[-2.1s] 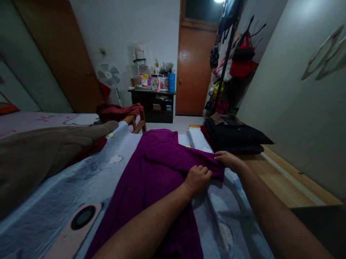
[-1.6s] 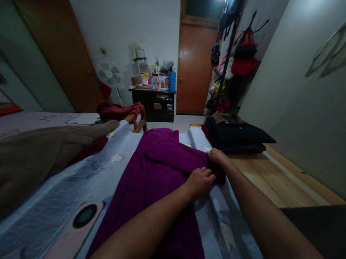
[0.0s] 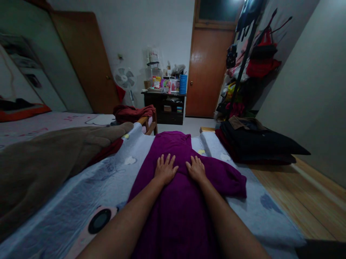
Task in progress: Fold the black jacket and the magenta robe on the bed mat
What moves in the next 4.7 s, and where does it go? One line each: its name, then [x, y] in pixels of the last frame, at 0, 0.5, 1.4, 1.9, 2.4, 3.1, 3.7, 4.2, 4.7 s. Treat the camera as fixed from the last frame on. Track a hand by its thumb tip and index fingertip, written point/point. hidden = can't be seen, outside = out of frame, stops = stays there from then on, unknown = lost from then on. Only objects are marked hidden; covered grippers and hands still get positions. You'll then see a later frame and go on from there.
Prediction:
magenta robe: [177, 191] [177, 190] [170, 189] [167, 180] [167, 178] [166, 178] [167, 179] [165, 184] [166, 192]
left hand: [177, 166]/[174, 156] [177, 167]/[174, 156] [174, 166]/[172, 156] [173, 149]/[174, 145] [170, 144]/[168, 137] [174, 145]/[172, 139] [179, 147]/[178, 145] [161, 157]/[160, 151] [160, 169]/[158, 158]
right hand: [187, 162]/[192, 156] [187, 162]/[193, 157] [180, 156]/[180, 149] [180, 155]/[179, 150] [179, 156]/[178, 150] [179, 156]/[178, 150] [179, 155]/[178, 150] [177, 154]/[179, 150] [176, 159]/[180, 154]

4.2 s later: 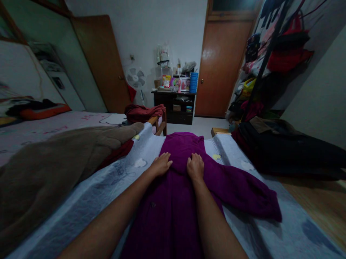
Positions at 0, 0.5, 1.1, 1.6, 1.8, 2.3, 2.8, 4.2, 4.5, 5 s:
magenta robe: [177, 193] [178, 202] [187, 206] [185, 212] [184, 218] [177, 231] [176, 219] [174, 229] [175, 228] [174, 232]
left hand: [173, 161]/[171, 154] [172, 175]/[170, 162] [172, 175]/[168, 162] [171, 173]/[169, 161] [173, 172]/[172, 159] [179, 183]/[185, 187] [170, 212]/[175, 200] outside/[162, 242] outside/[161, 242] outside/[157, 249]
right hand: [190, 159]/[192, 154] [190, 165]/[194, 159] [249, 181]/[253, 177] [249, 176]/[249, 176] [238, 180]/[238, 179] [187, 219]/[186, 213] outside/[165, 248] outside outside/[186, 248] outside/[179, 251]

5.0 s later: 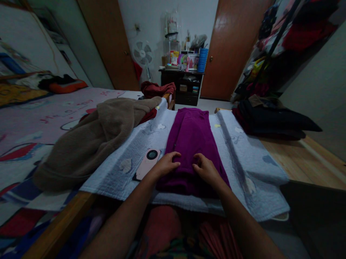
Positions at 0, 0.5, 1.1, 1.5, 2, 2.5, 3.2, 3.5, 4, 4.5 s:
magenta robe: [191, 149] [191, 148] [192, 147] [191, 147] [191, 146] [191, 146] [190, 145] [190, 145] [190, 142] [190, 139]
left hand: [179, 164]/[182, 156] [183, 159]/[186, 158] [187, 155]/[190, 156] [192, 127]/[193, 122] [190, 128]/[188, 123] [191, 129]/[188, 123] [190, 130]/[189, 124] [188, 128]/[189, 124] [187, 115]/[188, 113] [188, 116]/[189, 114]
right hand: [194, 164]/[193, 157] [196, 154]/[193, 153] [199, 136]/[196, 136] unknown

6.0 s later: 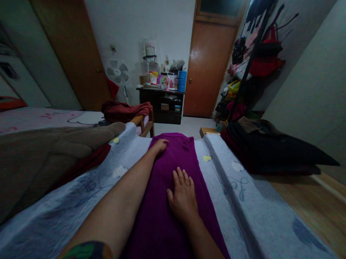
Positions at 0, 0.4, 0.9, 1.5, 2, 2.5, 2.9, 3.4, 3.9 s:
magenta robe: [170, 187] [170, 187] [169, 189] [169, 196] [167, 214] [166, 230] [167, 236] [169, 242] [170, 244]
left hand: [167, 146]/[169, 142] [162, 147]/[164, 138] [176, 156]/[177, 151] [174, 161]/[173, 155] [165, 206]/[169, 187] outside/[160, 243] outside/[163, 249] outside outside

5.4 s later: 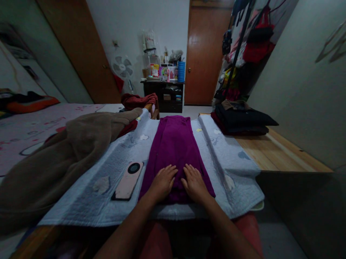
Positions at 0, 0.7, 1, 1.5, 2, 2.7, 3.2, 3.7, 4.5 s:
left hand: [174, 178]/[179, 171] [186, 195]/[187, 182] [187, 202]/[189, 182] [186, 194]/[188, 183] [180, 187]/[188, 184] [172, 172]/[174, 164] [173, 172]/[175, 165] [179, 185]/[186, 182] [150, 169]/[151, 163]
right hand: [183, 179]/[182, 169] [189, 174]/[191, 164] [191, 178]/[190, 168] [200, 180]/[195, 176] [200, 183]/[194, 182] [183, 184]/[187, 183] [185, 181]/[183, 179] [192, 208]/[185, 197] [179, 178]/[175, 170]

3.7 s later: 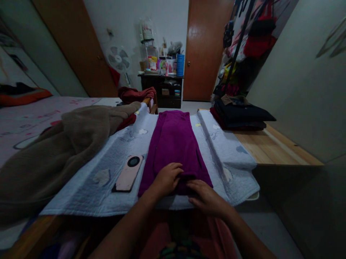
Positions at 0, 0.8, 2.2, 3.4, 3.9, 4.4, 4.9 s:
left hand: [179, 177]/[186, 174] [150, 162]/[151, 156] [170, 175]/[173, 171] [169, 171]/[171, 171] [179, 183]/[186, 176] unknown
right hand: [191, 198]/[184, 188] [179, 171]/[175, 163] [181, 175]/[174, 171] [178, 172]/[174, 171] [175, 154]/[176, 145] [177, 150]/[179, 142] [177, 150]/[180, 142]

